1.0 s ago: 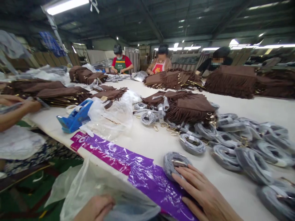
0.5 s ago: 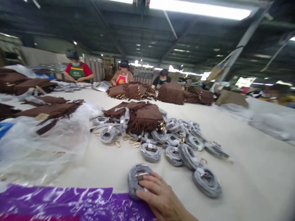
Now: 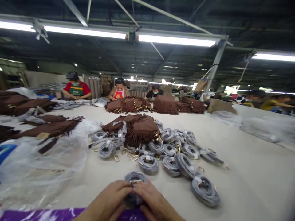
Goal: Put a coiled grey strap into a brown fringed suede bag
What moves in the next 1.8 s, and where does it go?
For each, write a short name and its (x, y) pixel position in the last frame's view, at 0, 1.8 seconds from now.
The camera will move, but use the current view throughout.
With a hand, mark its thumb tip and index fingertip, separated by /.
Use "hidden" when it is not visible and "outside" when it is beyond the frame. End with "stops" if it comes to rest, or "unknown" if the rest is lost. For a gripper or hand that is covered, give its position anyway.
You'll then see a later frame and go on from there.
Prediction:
left hand: (122, 209)/(134, 198) (145, 176)/(147, 179)
right hand: (143, 210)/(130, 194) (152, 190)/(157, 201)

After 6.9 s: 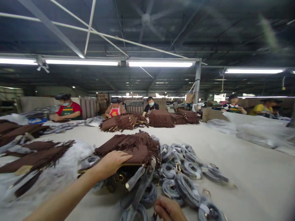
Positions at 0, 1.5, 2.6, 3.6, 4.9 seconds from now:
coiled grey strap: (135, 214) outside outside outside outside
brown fringed suede bag: (130, 156) (120, 183) (118, 187) (127, 183) (128, 190)
left hand: (123, 163)/(132, 157) outside (113, 214)/(113, 220) (116, 184)/(117, 188) (149, 202)/(156, 192)
right hand: (154, 206)/(156, 216) (155, 202)/(151, 209) (147, 217)/outside (167, 190)/(173, 196) (161, 214)/(155, 206)

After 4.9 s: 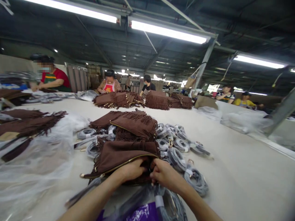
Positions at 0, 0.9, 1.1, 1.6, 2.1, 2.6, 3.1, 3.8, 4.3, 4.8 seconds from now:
brown fringed suede bag: (125, 158) (126, 159) (126, 160) (124, 159) (125, 160) (127, 158) (125, 159) (125, 159) (125, 160) (128, 164)
left hand: (144, 167)/(151, 160) (140, 161)/(149, 157) (139, 161)/(149, 156) (142, 160)/(149, 158) (149, 165)/(150, 168) (154, 167)/(153, 166) (157, 167)/(153, 169) (157, 167)/(154, 169) (155, 167)/(156, 169) (131, 190)/(150, 186)
right hand: (155, 176)/(150, 171) (155, 173)/(152, 177) (155, 173)/(151, 175) (153, 167)/(149, 167) (164, 166)/(157, 164) (160, 169)/(157, 169) (158, 168)/(156, 171) (156, 168)/(155, 172) (156, 168)/(155, 177) outside/(168, 214)

